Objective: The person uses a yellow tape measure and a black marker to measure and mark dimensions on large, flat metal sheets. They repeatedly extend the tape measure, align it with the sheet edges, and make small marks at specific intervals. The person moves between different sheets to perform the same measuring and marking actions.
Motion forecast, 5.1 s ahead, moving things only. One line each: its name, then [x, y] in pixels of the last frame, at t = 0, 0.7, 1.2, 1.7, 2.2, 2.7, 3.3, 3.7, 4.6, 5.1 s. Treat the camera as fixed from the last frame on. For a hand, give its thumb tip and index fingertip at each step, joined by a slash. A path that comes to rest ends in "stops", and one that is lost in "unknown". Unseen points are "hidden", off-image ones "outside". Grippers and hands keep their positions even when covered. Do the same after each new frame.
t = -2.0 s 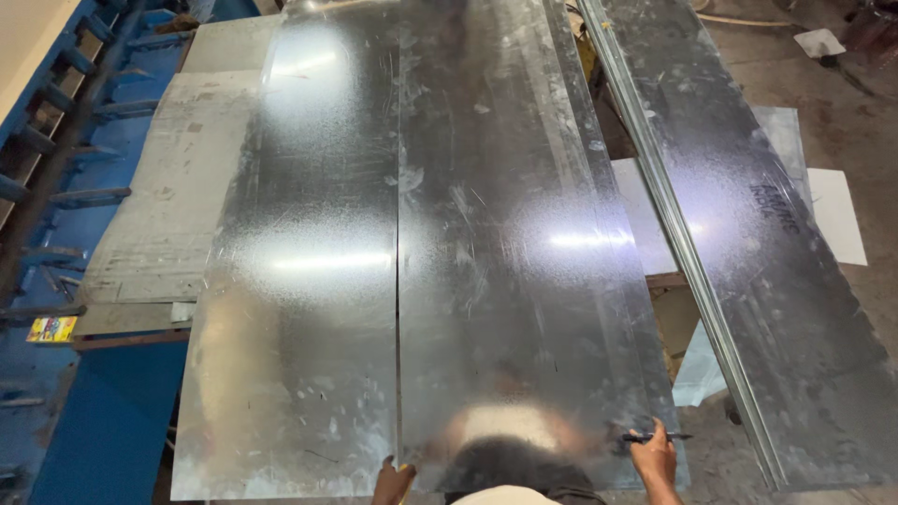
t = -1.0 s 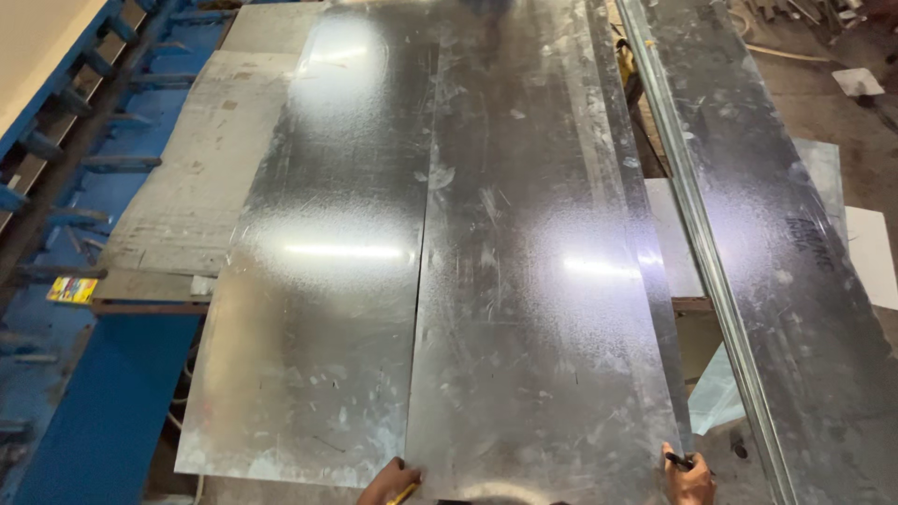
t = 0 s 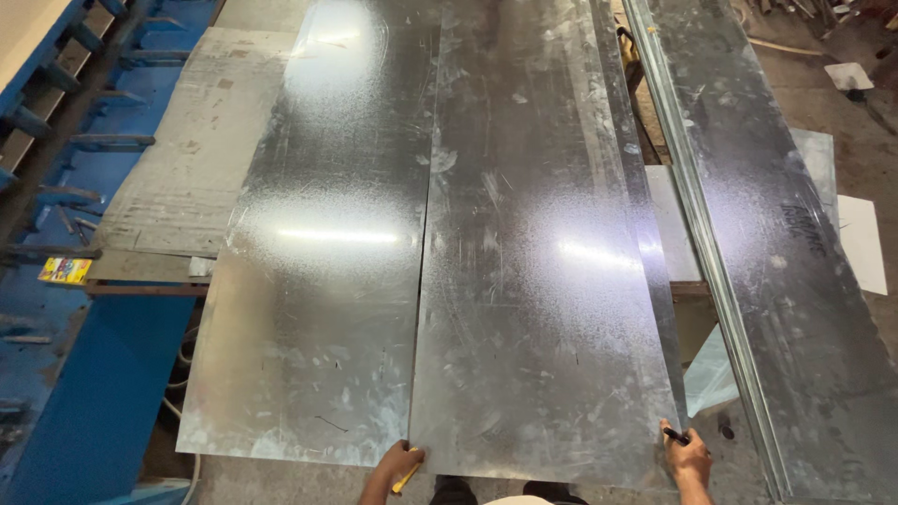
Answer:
large galvanized metal sheet: [530, 224] [522, 225] [501, 228] [466, 233] [397, 249] [314, 288] [212, 345] [250, 309] [220, 332] [220, 332]
yellow tape measure: [404, 480] [409, 480] [409, 477] [398, 455] [339, 458] outside [355, 501] [371, 482] [430, 475] [434, 439]
black marker: [676, 436] [673, 432] [669, 423] [653, 416] [610, 404] [548, 405] [446, 425] [466, 416] [488, 406] [430, 409]
left hand: [428, 451]/[414, 446] [431, 451]/[420, 449] [429, 445]/[413, 441] [417, 435]/[405, 437] [348, 437]/[326, 435] outside/[333, 501] [319, 468]/[339, 476] [343, 451]/[357, 453] [433, 449]/[429, 451] [411, 417]/[412, 409]
right hand: [651, 396]/[675, 423] [642, 384]/[671, 411] [639, 379]/[667, 402] [622, 375]/[651, 399] [588, 385]/[608, 404] [530, 406]/[540, 407] [433, 431]/[443, 437] [452, 423]/[460, 426] [474, 408]/[478, 411] [415, 423]/[416, 420]

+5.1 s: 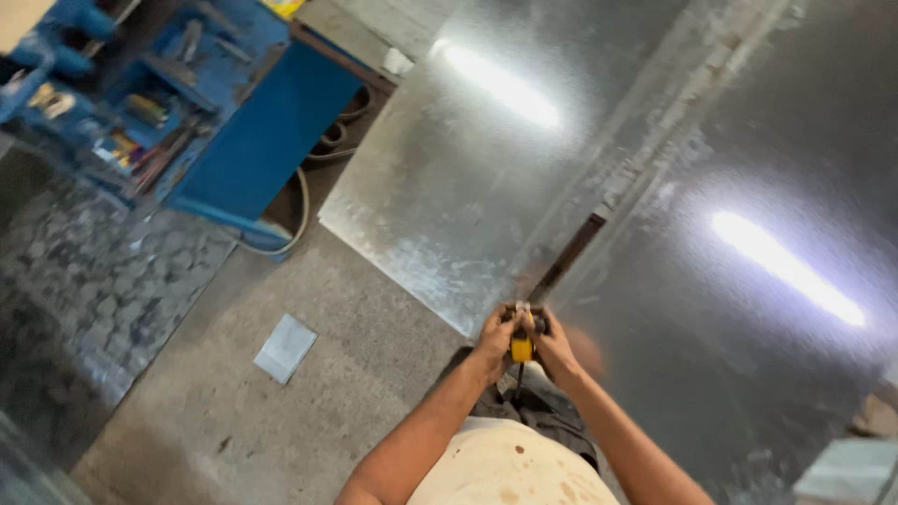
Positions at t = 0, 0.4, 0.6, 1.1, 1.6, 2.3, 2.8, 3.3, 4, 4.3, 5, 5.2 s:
yellow tape measure: [522, 344] [520, 371] [555, 372] [551, 371] [593, 413] [588, 406] [592, 411] [588, 411] [583, 406] [584, 407] [593, 408] [597, 419]
black marker: [540, 323] [523, 341] [560, 345] [561, 349] [621, 412] [624, 411] [626, 416] [622, 417] [622, 412] [630, 416] [638, 420] [639, 430]
left hand: [520, 313]/[523, 308] [434, 273]/[437, 275] [355, 218]/[361, 224] [417, 209]/[400, 193] [464, 209]/[463, 179] [468, 204]/[464, 183] [465, 216]/[468, 186] [465, 228]/[459, 200] [387, 317]/[393, 303] [369, 351]/[376, 333] [372, 373]/[376, 347] [379, 367]/[385, 346]
right hand: [522, 320]/[520, 318] [511, 343]/[512, 342] [543, 341]/[545, 338] [550, 336]/[559, 338] [610, 388]/[616, 402] [613, 393]/[618, 405] [618, 395]/[627, 409] [612, 398]/[622, 410] [605, 388]/[620, 407] [604, 386]/[631, 412] [614, 390]/[640, 415] [619, 395]/[647, 423]

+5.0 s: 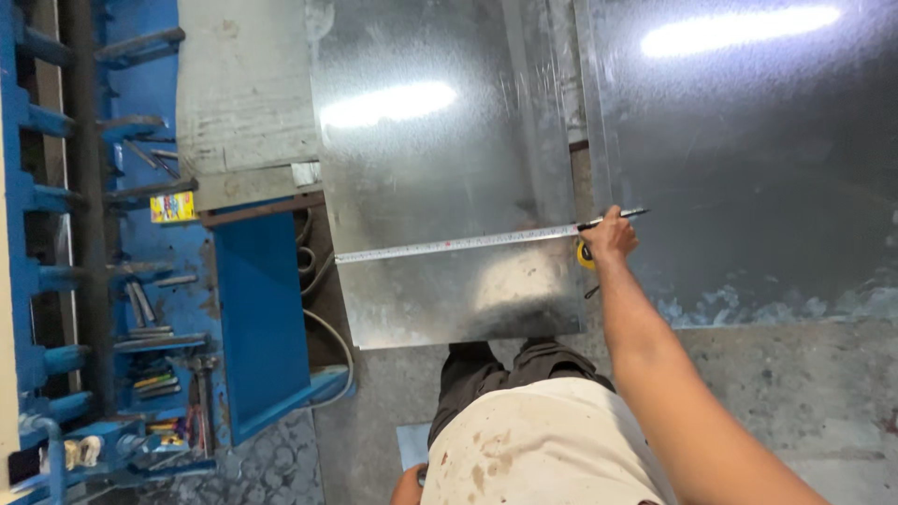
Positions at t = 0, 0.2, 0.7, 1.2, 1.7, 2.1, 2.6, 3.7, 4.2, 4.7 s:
left hand: [454, 464]/[436, 443] [450, 456]/[438, 436] [450, 449]/[439, 429] [459, 459]/[451, 442] [453, 452]/[439, 436] [447, 438]/[432, 423] [435, 428]/[423, 414] [434, 442]/[424, 429] [436, 440]/[427, 427] [446, 437]/[415, 409]

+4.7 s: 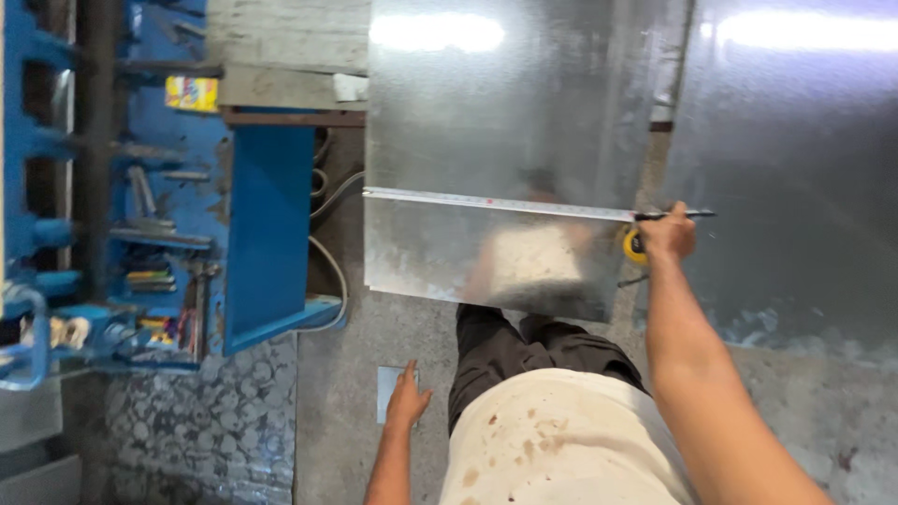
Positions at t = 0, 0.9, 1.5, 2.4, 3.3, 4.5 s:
black marker: [675, 215] [660, 199] [659, 204] [654, 200] [664, 204] [669, 213]
left hand: [434, 387]/[412, 352] [444, 244]/[442, 205] [441, 237]/[436, 202] [438, 235]/[433, 202] [441, 235]/[444, 202] [443, 233]/[449, 198]
right hand: [637, 214]/[671, 209] [619, 200]/[655, 195] [619, 204]/[650, 203] [621, 203]/[647, 199] [629, 207]/[656, 202] [635, 214]/[661, 212]

